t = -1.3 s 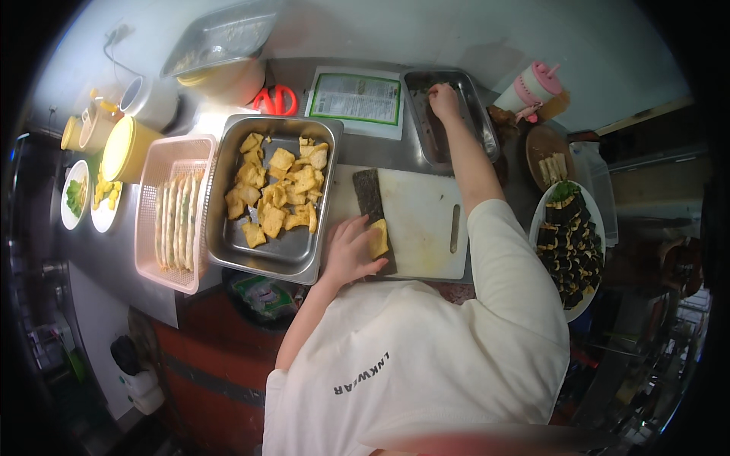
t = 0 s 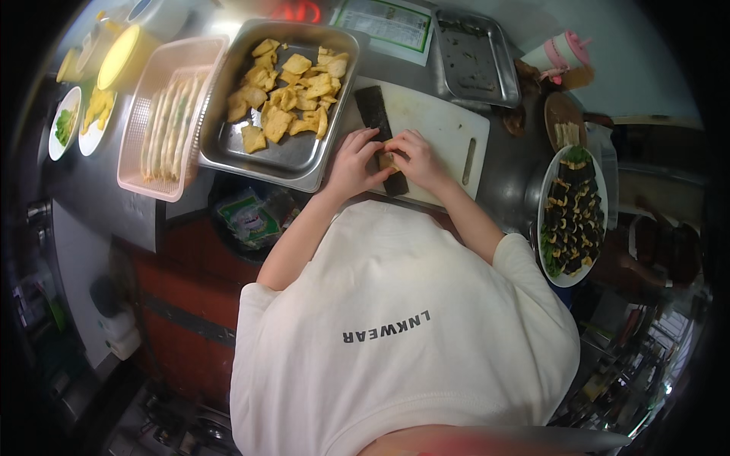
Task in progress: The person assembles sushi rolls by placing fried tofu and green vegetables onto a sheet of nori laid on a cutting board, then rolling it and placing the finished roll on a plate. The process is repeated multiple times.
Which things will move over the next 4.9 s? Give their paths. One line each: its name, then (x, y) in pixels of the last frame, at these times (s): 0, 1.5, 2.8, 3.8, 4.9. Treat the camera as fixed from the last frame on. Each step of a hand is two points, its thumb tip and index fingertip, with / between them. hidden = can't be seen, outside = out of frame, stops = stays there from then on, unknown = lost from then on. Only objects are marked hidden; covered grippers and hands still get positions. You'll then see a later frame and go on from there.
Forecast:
fried tofu piece: (387, 161) (385, 156) (387, 154) (387, 148) (383, 143)
left hand: (389, 169)/(384, 143) (380, 163)/(382, 157) (383, 169)/(384, 159) (382, 160)/(384, 153) (378, 152)/(379, 142)
right hand: (394, 155)/(390, 150) (391, 157)/(389, 153) (403, 188)/(401, 180) (393, 169)/(391, 157) (391, 156)/(387, 145)

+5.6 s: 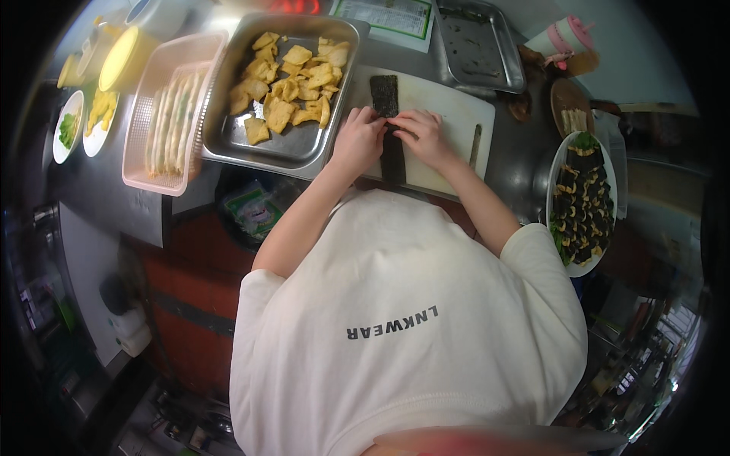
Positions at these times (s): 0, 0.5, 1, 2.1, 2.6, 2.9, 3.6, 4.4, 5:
dark nori strip: (386, 103) (386, 99) (386, 94) (389, 85) (394, 81) (388, 77) (477, 142) (611, 198) (597, 166)
left hand: (382, 131)/(384, 121) (379, 124)/(383, 118) (378, 116)/(383, 110) (376, 98)/(381, 93) (380, 89)/(385, 82) (380, 83)/(381, 78) (402, 143)/(399, 116) (377, 137)/(377, 121) (374, 142)/(377, 129)
right hand: (397, 135)/(391, 123) (395, 128)/(390, 115) (395, 117)/(391, 104) (394, 94)/(391, 85) (395, 86)/(393, 73) (420, 78)/(418, 71) (484, 149)/(485, 139) (611, 200)/(614, 201) (606, 167)/(608, 162)

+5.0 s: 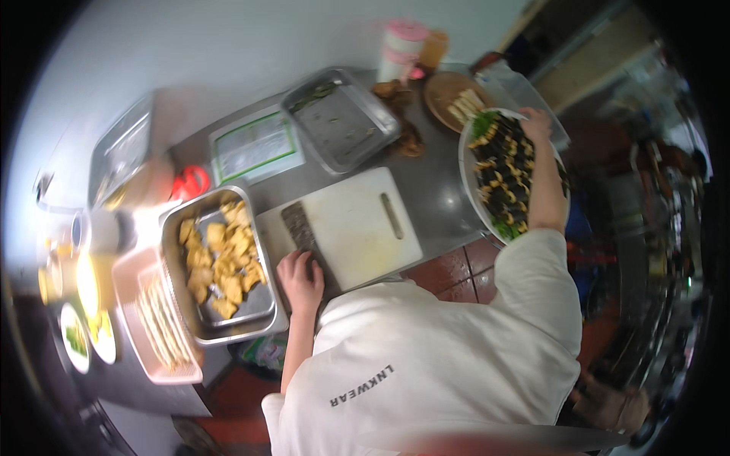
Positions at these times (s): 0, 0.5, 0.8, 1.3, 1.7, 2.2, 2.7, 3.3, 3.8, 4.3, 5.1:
flat fried tofu slice: hidden hidden hidden hidden hidden hidden hidden hidden (218, 233) (210, 212) (327, 246)
left hand: (314, 264)/(309, 253) (331, 254)/(312, 234) (336, 258)/(316, 236) (338, 252)/(316, 234) (333, 252)/(315, 237) (332, 254)/(317, 238) (334, 254)/(319, 236) (332, 254)/(319, 237) (333, 253)/(320, 238) (330, 253)/(317, 238) (341, 267)/(298, 236)
right hand: (523, 116)/(522, 110) (312, 145)/(308, 140) (227, 252)/(223, 249) (241, 274)/(231, 270) (247, 219)/(243, 214) (229, 228)/(220, 225) (210, 268)/(199, 266) (215, 256)/(203, 257) (218, 238)/(215, 230) (214, 211)/(208, 202) (334, 245)/(333, 238)

